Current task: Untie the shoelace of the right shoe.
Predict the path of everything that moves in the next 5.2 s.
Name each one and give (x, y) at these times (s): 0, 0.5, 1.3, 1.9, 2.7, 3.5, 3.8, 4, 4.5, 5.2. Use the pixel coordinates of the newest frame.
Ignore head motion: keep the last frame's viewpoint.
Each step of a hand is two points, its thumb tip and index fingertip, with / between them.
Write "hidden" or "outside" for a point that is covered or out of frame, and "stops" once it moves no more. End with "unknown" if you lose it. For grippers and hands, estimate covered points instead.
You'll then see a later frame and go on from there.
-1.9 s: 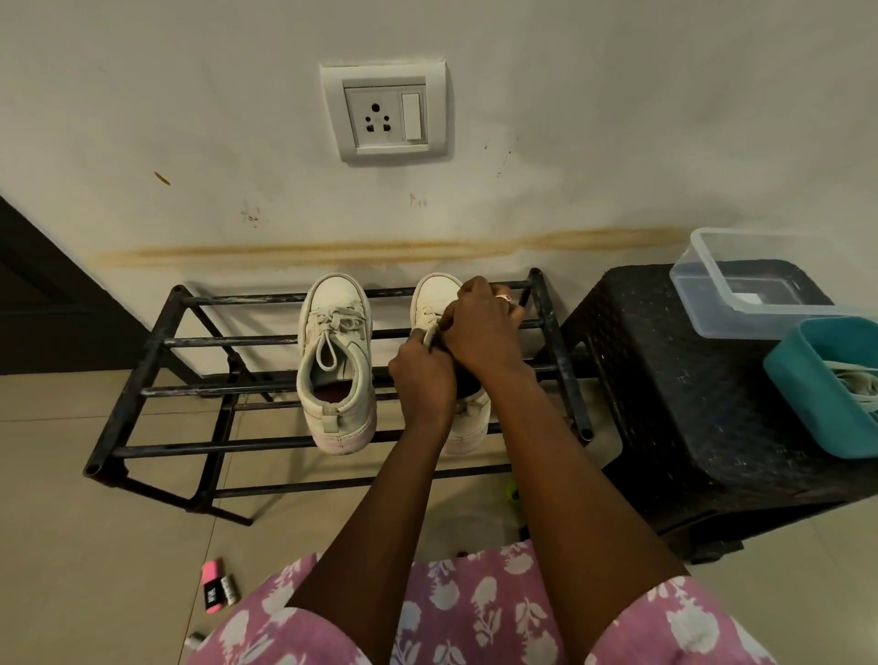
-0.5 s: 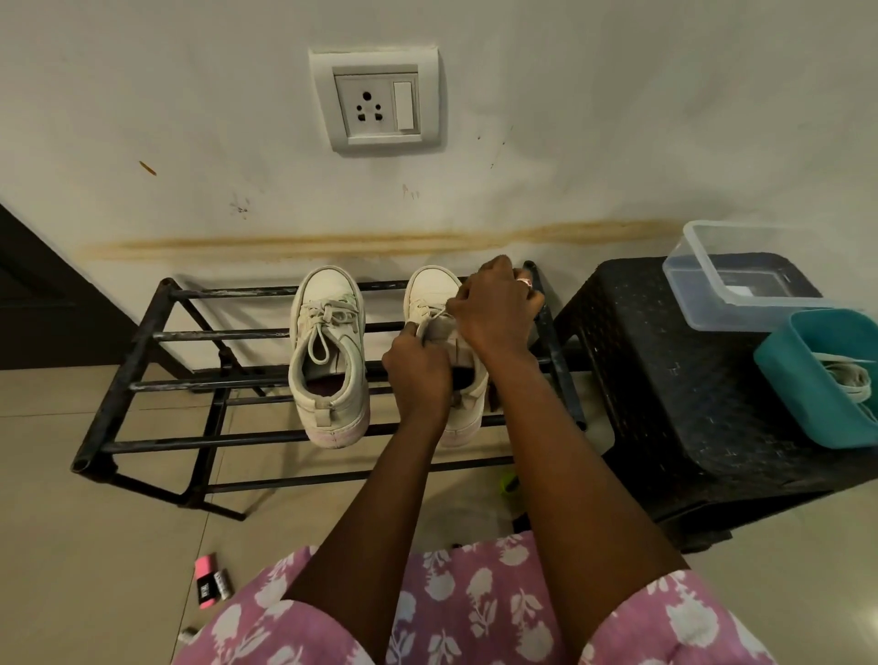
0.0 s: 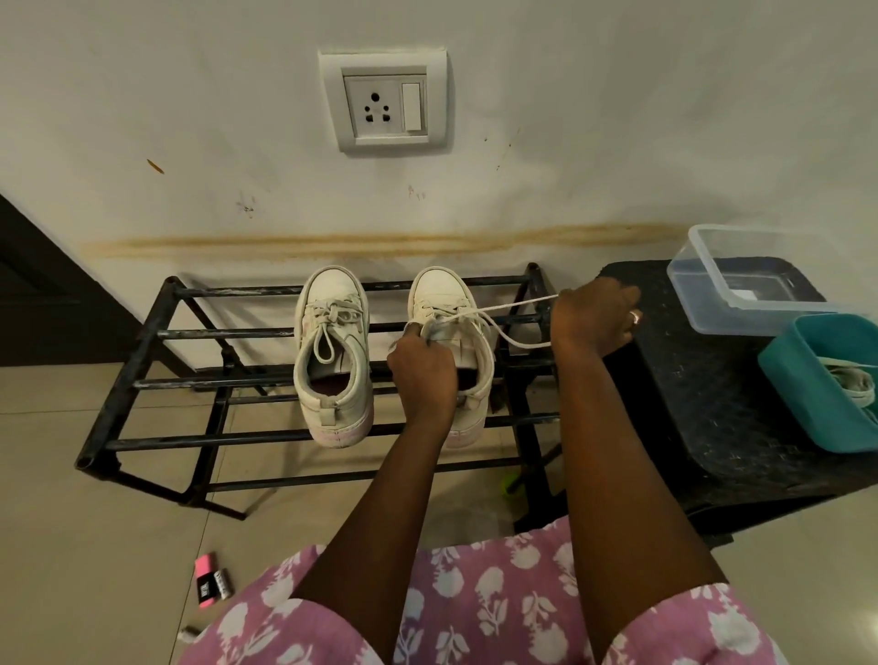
white shoelace: (497, 313) (436, 316) (533, 325) (469, 317) (458, 309) (461, 312) (461, 309) (451, 309) (443, 311) (454, 308)
left hand: (418, 345)/(426, 322) (422, 343)/(432, 331) (422, 349)/(429, 319) (434, 297)/(433, 300) (450, 307)/(441, 306) (449, 303)/(436, 286) (441, 292)/(428, 284) (422, 282)/(423, 281) (419, 272)/(415, 245) (437, 288)/(442, 286)
right hand: (581, 288)/(598, 288) (440, 310)/(453, 299) (584, 287)/(611, 291) (504, 302)/(501, 303) (465, 323)/(471, 328) (471, 330)/(471, 333) (470, 330)/(470, 332) (473, 326)/(472, 330) (477, 326)/(473, 334) (481, 328)/(481, 336)

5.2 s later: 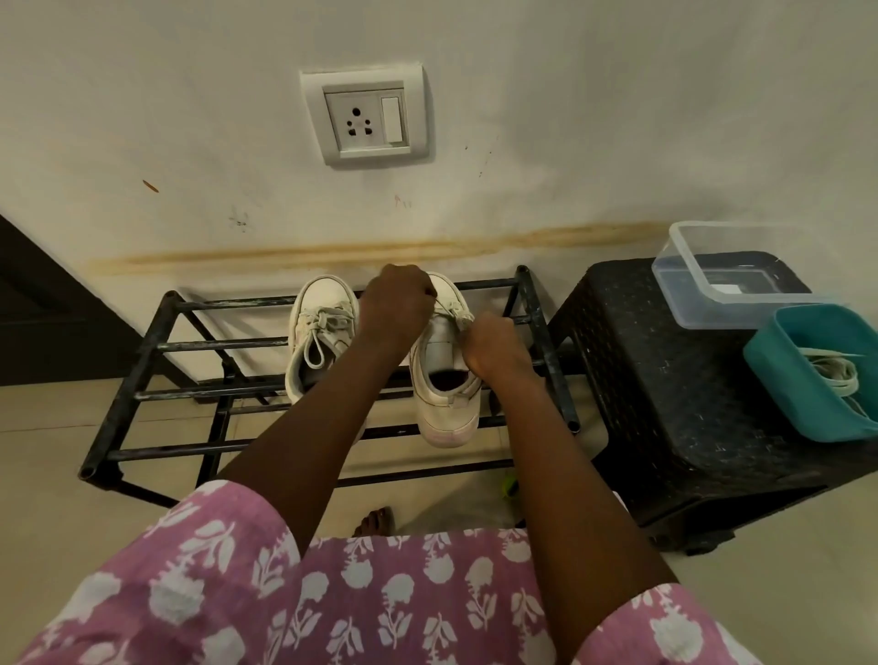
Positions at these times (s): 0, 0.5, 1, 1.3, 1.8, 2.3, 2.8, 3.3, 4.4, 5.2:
white shoelace: (442, 311) (407, 307) (458, 317) (440, 311) (417, 307) (453, 313) (449, 314) (428, 311) (441, 312) (447, 311)
left hand: (425, 292)/(430, 290) (361, 287)/(354, 269) (447, 307)/(440, 293) (425, 293)/(424, 287) (379, 289)/(368, 274) (440, 310)/(435, 296) (431, 308)/(415, 328) (403, 296)/(389, 313) (428, 306)/(408, 313) (438, 314)/(430, 298)

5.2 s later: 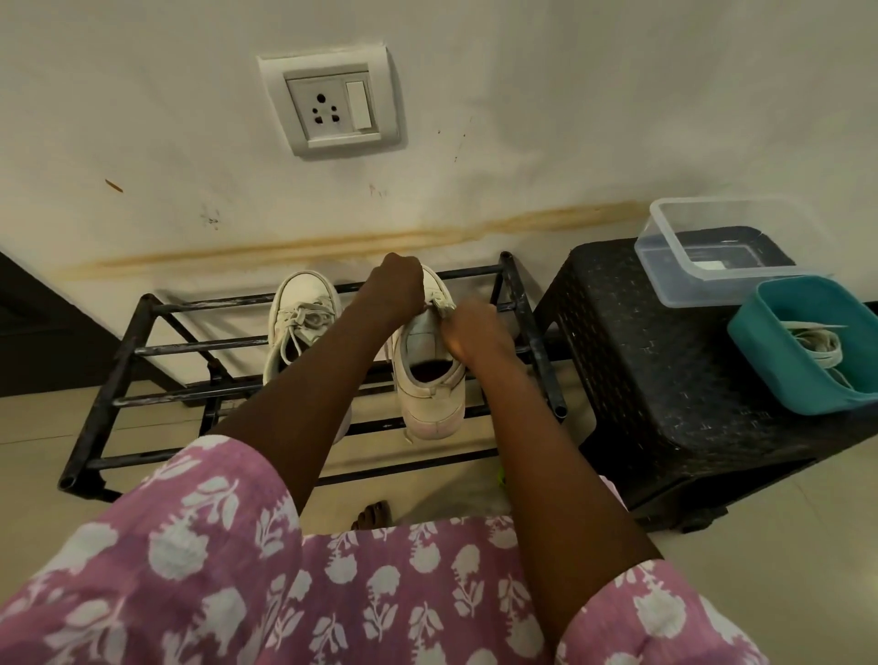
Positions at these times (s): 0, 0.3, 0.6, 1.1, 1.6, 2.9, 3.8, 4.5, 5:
white shoelace: (429, 302) (427, 302) (414, 300) (430, 296) (430, 300) (436, 303) (431, 306) (404, 295) (432, 304)
left hand: (420, 305)/(411, 289) (414, 292)/(411, 292) (399, 288)/(408, 290) (427, 281)/(428, 277) (422, 287)/(423, 289) (428, 287)/(427, 285) (434, 297)/(421, 290) (340, 257)/(328, 250) (423, 300)/(423, 291)

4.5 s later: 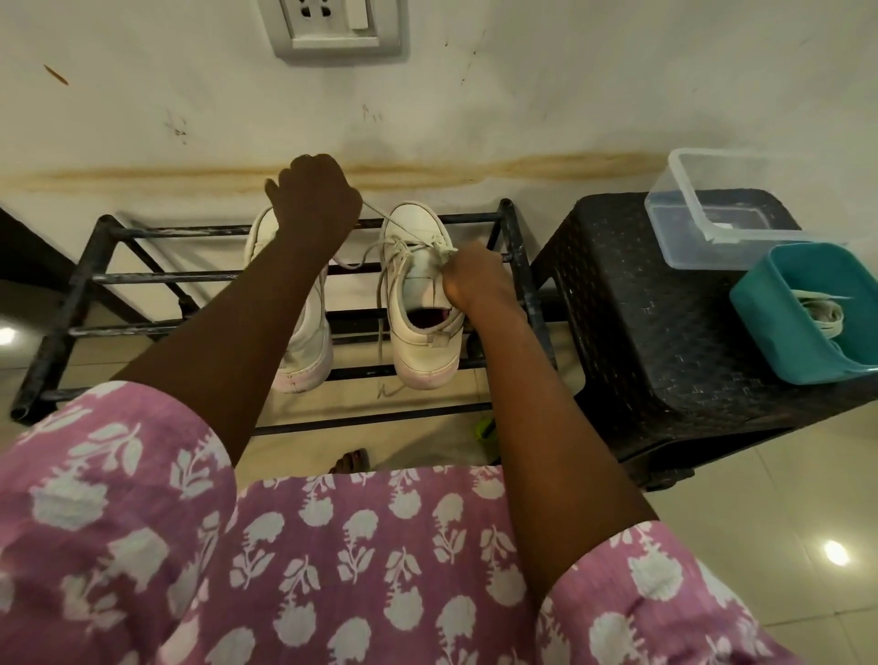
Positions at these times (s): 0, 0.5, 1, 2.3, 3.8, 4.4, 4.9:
white shoelace: (395, 236) (425, 248) (392, 240) (392, 239) (414, 248) (394, 250) (400, 244)
left hand: (327, 186)/(313, 177) (416, 243)/(416, 234) (337, 198)/(337, 215) (338, 195)/(334, 202) (386, 223)/(383, 237) (375, 237)/(382, 237) (409, 251)/(405, 294)
right hand: (452, 262)/(452, 267) (453, 262)/(453, 267) (452, 259)/(452, 264) (455, 260)/(453, 263) (454, 255)/(459, 260) (427, 250)/(413, 236) (419, 246)/(421, 240)

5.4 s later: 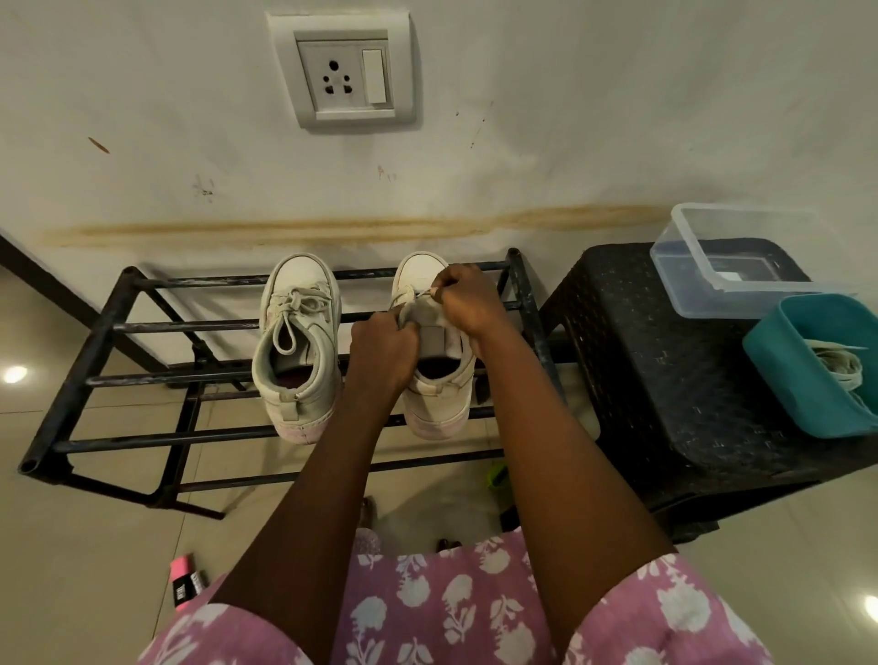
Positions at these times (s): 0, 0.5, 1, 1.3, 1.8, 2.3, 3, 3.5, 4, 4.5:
white shoelace: (423, 293) (423, 293) (435, 286) (468, 286) (415, 296) (463, 290) (456, 286) (407, 299) (517, 297) (446, 293)
left hand: (405, 315)/(412, 330) (394, 308)/(402, 324) (392, 308)/(398, 325) (389, 308)/(396, 321) (391, 312)/(399, 324) (387, 313)/(394, 325) (386, 316)/(393, 325) (383, 317)/(392, 326) (381, 315)/(388, 323) (409, 323)/(413, 315)
right hand: (436, 291)/(424, 290) (436, 279)/(438, 262) (476, 260)/(475, 264) (547, 263)/(561, 264) (435, 282)/(439, 269) (539, 261)/(551, 253) (542, 253)/(557, 255) (424, 299)/(423, 285) (558, 265)/(546, 279) (452, 290)/(454, 282)

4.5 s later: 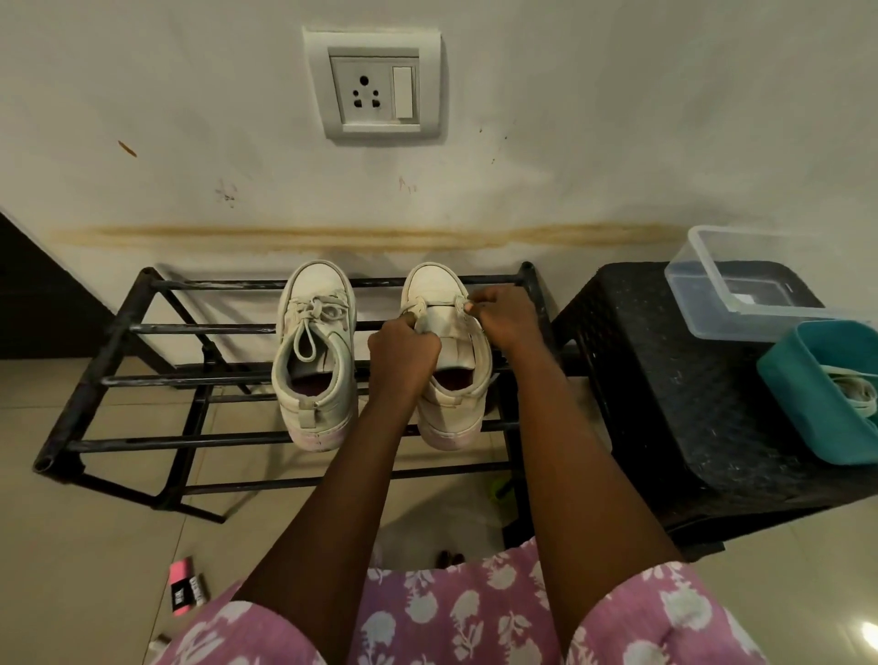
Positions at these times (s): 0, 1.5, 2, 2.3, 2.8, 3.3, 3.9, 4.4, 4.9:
white shoelace: (461, 304) (471, 301) (533, 280) (465, 304) (507, 302) (538, 296) (469, 308) (529, 305) (574, 298)
left hand: (425, 333)/(429, 326) (410, 341)/(416, 325) (407, 336)/(413, 323) (411, 337)/(416, 325) (407, 338)/(413, 321) (398, 335)/(401, 313) (400, 336)/(405, 316) (398, 337)/(406, 324) (486, 278)/(433, 235)
right hand: (467, 302)/(468, 294) (488, 293)/(481, 296) (583, 259)/(592, 244) (465, 301)/(461, 291) (533, 278)/(532, 288) (613, 267)/(626, 266) (467, 297)/(465, 300) (563, 274)/(560, 284) (591, 234)/(577, 244)

